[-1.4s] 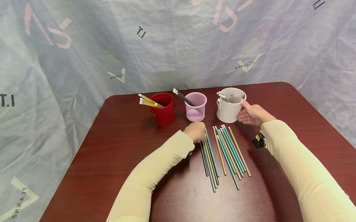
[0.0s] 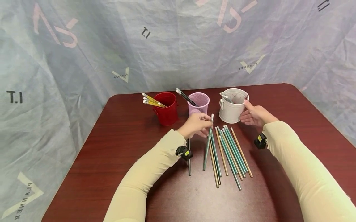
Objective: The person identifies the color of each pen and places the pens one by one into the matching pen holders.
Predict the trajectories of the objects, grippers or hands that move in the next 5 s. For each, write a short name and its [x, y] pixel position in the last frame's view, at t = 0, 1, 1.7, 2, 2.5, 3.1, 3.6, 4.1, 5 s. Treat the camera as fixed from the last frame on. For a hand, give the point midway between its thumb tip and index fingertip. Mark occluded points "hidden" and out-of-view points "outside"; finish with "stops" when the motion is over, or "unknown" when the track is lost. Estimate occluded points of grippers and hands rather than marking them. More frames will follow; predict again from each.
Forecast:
green pencil: [208, 143] [223, 90] [227, 92] [230, 98] [230, 99] hidden hidden hidden hidden
black pencil: [189, 154] [189, 154] [189, 154] [189, 154] [189, 154] [189, 154] [189, 154] [185, 153] [194, 107]
left hand: [213, 124] [216, 81] [225, 86] [229, 95] [229, 97] [222, 102] [195, 127] [185, 135] [190, 93]

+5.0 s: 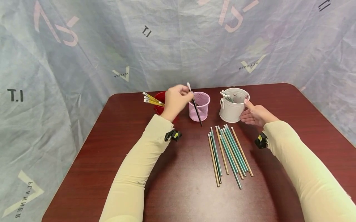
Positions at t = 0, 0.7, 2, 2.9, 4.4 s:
black pencil: [195, 105] [192, 86] [188, 97] hidden hidden
yellow pencil: [213, 160] [213, 160] [213, 160] [213, 160] [151, 71]
left hand: [191, 92] [189, 80] [196, 119] [209, 143] [144, 60]

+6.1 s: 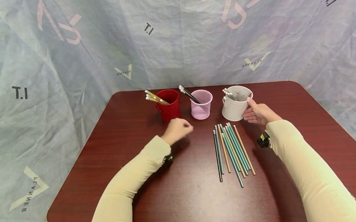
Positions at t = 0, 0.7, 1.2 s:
left hand: [192, 128] [214, 147] [214, 146]

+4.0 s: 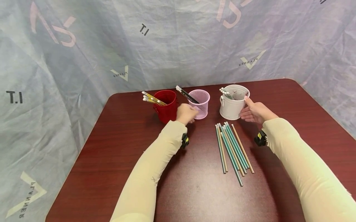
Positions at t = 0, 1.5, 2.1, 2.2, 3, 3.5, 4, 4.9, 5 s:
green pencil: [220, 149] [212, 129] [223, 75] [222, 76] [223, 84] [226, 88] [228, 95] hidden hidden
yellow pencil: [222, 147] [222, 147] [222, 147] [222, 147] [222, 147] [222, 147] [222, 147] [218, 151] [213, 150]
left hand: [199, 114] [213, 124] [223, 75] [221, 74] [222, 81] [227, 88] [225, 92] [217, 142] [216, 143]

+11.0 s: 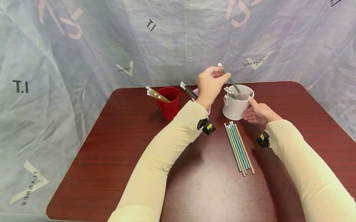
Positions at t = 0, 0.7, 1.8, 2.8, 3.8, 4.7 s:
green pencil: [230, 78] [236, 91] [233, 95] hidden hidden hidden
green pencil: [232, 147] [232, 147] [232, 147] [213, 149] [189, 111] [222, 84]
left hand: [227, 73] [237, 89] [230, 115] [217, 142] [188, 107] [219, 80]

